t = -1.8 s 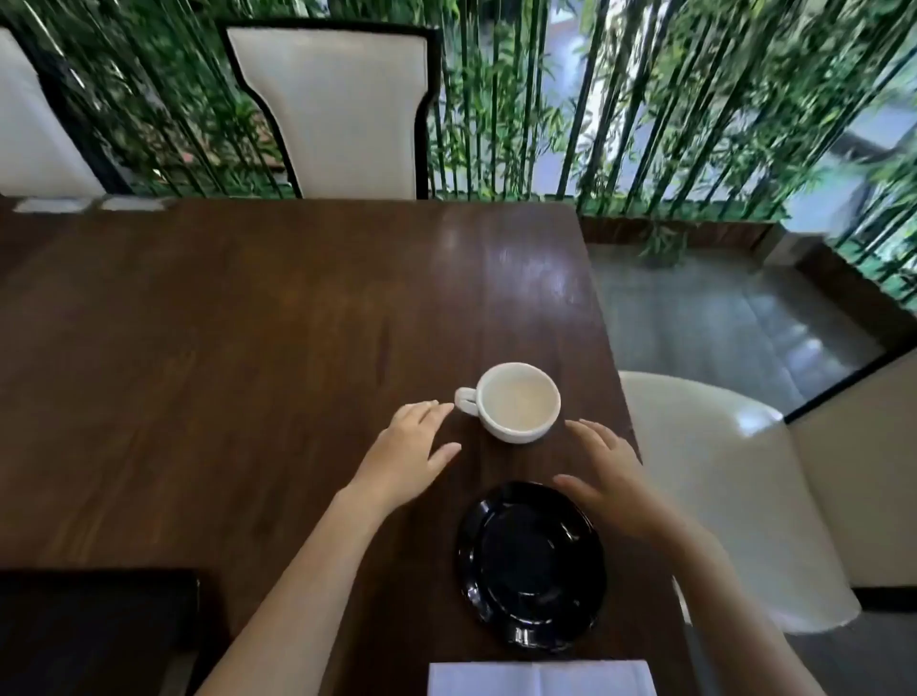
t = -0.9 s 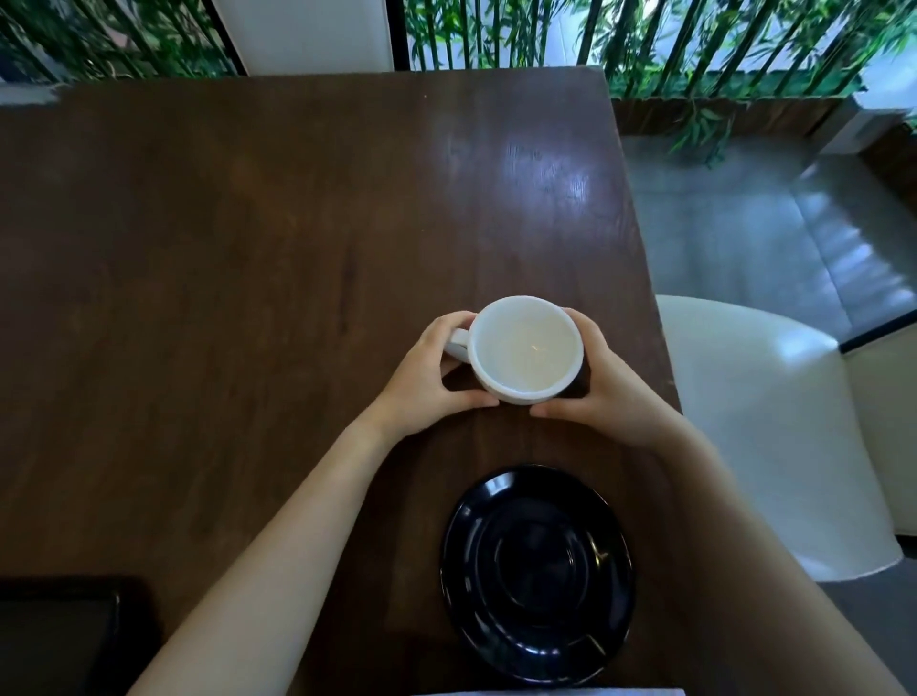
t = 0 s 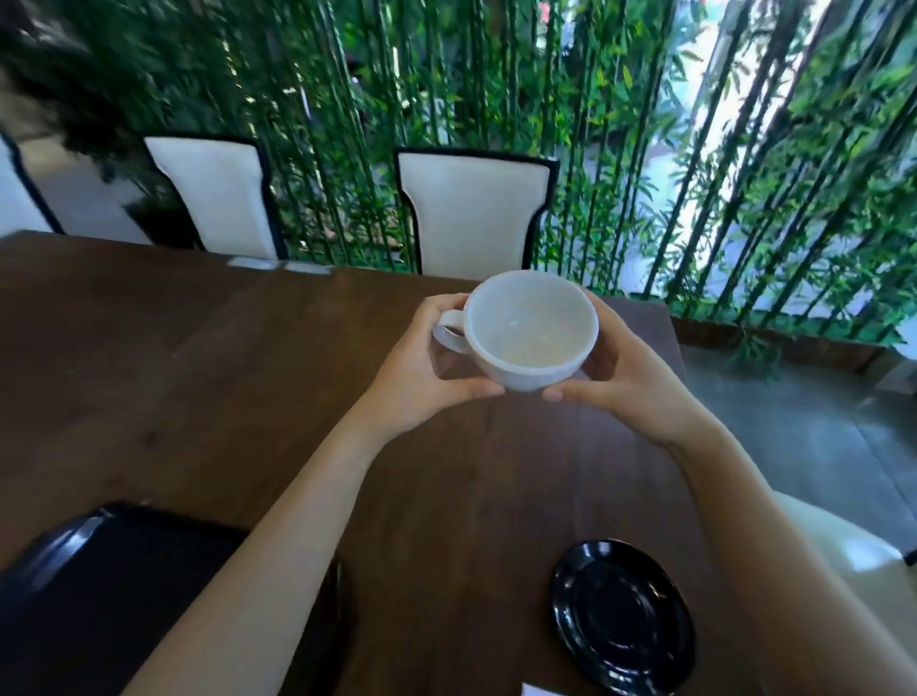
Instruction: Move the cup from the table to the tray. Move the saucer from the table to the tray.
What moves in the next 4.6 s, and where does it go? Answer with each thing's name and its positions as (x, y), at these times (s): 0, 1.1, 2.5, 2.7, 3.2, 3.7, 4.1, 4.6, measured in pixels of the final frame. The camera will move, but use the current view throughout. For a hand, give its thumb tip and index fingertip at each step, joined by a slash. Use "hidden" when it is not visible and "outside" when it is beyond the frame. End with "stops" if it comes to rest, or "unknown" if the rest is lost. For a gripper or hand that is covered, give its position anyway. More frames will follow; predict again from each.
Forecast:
white cup: (530, 329) (22, 570) (138, 549) stops
left hand: (499, 391)/(478, 307) outside (29, 606)/(35, 552) (45, 509)/(55, 476) (320, 358)/(323, 334) (563, 440)/(555, 408) (579, 559)/(567, 510) (574, 590)/(571, 533)
right hand: (539, 396)/(553, 286) (12, 643)/outside (173, 555)/(176, 491) (208, 484)/(208, 429) (457, 377)/(464, 346) (661, 490)/(666, 445) (643, 575)/(655, 531) (651, 632)/(657, 556)

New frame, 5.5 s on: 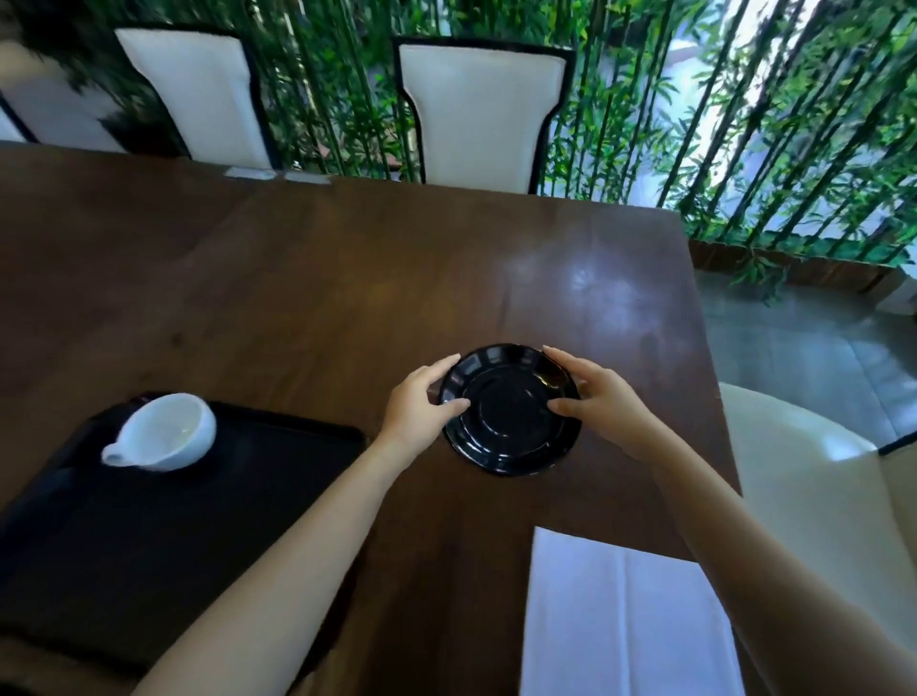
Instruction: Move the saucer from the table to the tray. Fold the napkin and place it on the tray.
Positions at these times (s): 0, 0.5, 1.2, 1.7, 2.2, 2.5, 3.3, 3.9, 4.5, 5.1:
black saucer: (509, 409) (265, 408) (263, 492) (261, 491) (266, 503) stops
white napkin: (626, 624) (626, 624) (626, 624) (626, 624) (626, 624) (626, 624) (613, 653) (597, 649) outside outside
left hand: (467, 400)/(458, 353) (224, 422)/(208, 363) (224, 507)/(213, 462) (215, 505)/(214, 462) (296, 427)/(310, 395) (397, 392)/(408, 362) (602, 618)/(581, 552) (629, 619)/(649, 568) outside outside/(557, 670)
right hand: (552, 407)/(543, 345) (329, 392)/(309, 332) (318, 454)/(297, 422) (310, 466)/(305, 422) (396, 427)/(398, 394) (514, 417)/(511, 380) (666, 594)/(649, 537) outside outside outside

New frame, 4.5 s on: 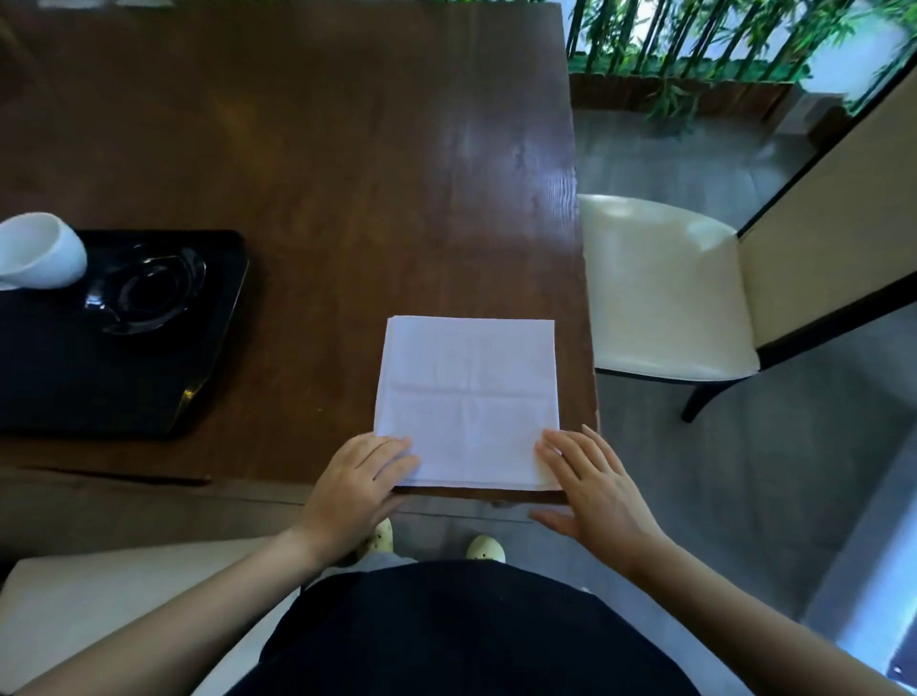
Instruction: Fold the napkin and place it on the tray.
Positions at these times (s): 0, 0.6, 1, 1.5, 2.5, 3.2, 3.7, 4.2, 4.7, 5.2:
white napkin: (470, 400) (468, 387) (472, 384) (472, 389) (467, 381) (468, 413) (466, 371) (461, 376) (460, 395) (470, 361)
left hand: (412, 491)/(413, 462) (400, 361)/(403, 342) (411, 336)/(415, 327) (434, 355)/(433, 325) (476, 356)/(479, 307) (448, 487)/(463, 474) (436, 342)/(441, 338) (431, 339)/(432, 335) (460, 324)/(449, 328) (452, 306)/(449, 330)
right hand: (533, 512)/(543, 452) (550, 385)/(544, 394) (550, 361)/(553, 360) (449, 373)/(462, 337) (504, 464)/(519, 417) (517, 496)/(518, 490) (496, 343)/(496, 336) (485, 343)/(486, 321) (469, 338)/(469, 334) (501, 317)/(501, 323)

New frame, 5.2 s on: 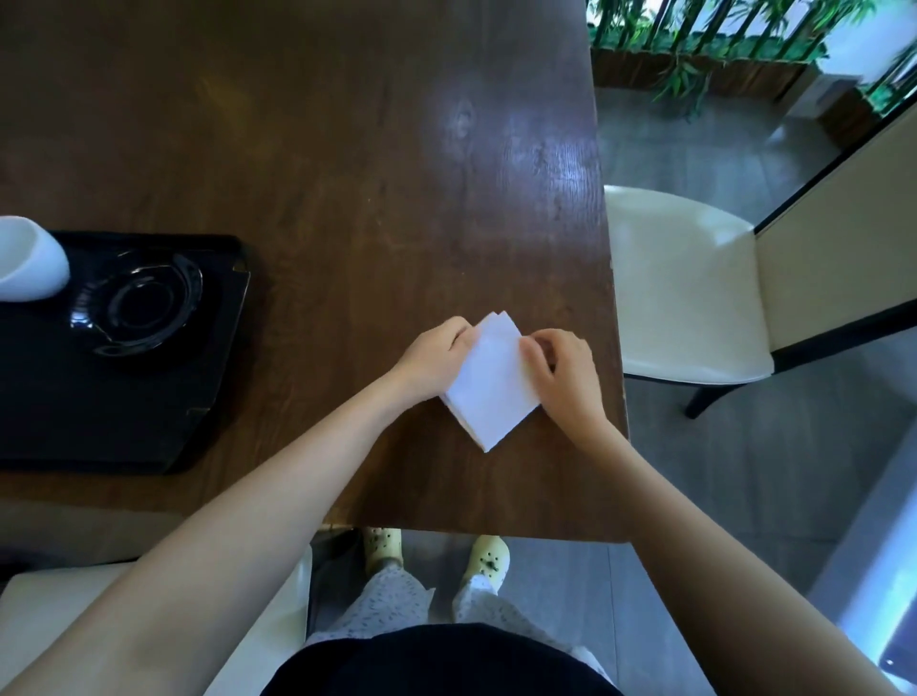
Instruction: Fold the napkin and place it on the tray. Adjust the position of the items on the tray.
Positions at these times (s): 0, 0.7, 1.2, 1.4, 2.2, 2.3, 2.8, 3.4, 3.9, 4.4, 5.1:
white napkin: (491, 382) (503, 189) (536, 20) outside outside outside outside (26, 405) (19, 408) (33, 410) (33, 410)
left hand: (476, 326)/(471, 350) (438, 107)/(445, 157) outside outside outside outside outside outside outside outside outside
right hand: (528, 338)/(525, 342) (561, 112)/(576, 188) outside/(623, 18) outside outside outside outside (40, 376)/(23, 330) (2, 442)/(24, 357) (41, 268)/(50, 200) (12, 309)/(45, 243)

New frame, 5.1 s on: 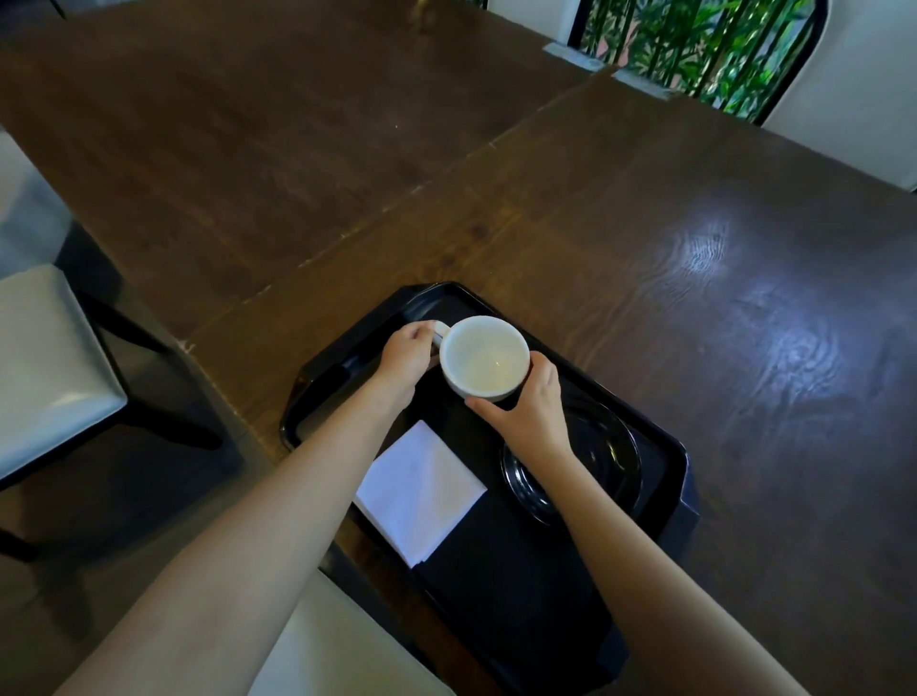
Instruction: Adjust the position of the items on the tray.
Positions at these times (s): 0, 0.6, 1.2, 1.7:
white napkin: (420, 491) (429, 479) (435, 469) (438, 468)
left hand: (427, 323)/(439, 323) (447, 484)/(421, 424) (474, 486)/(445, 428) (472, 489)/(446, 429)
right hand: (469, 399)/(523, 352) (539, 499)/(626, 417) (537, 513)/(625, 427) (544, 513)/(624, 426)

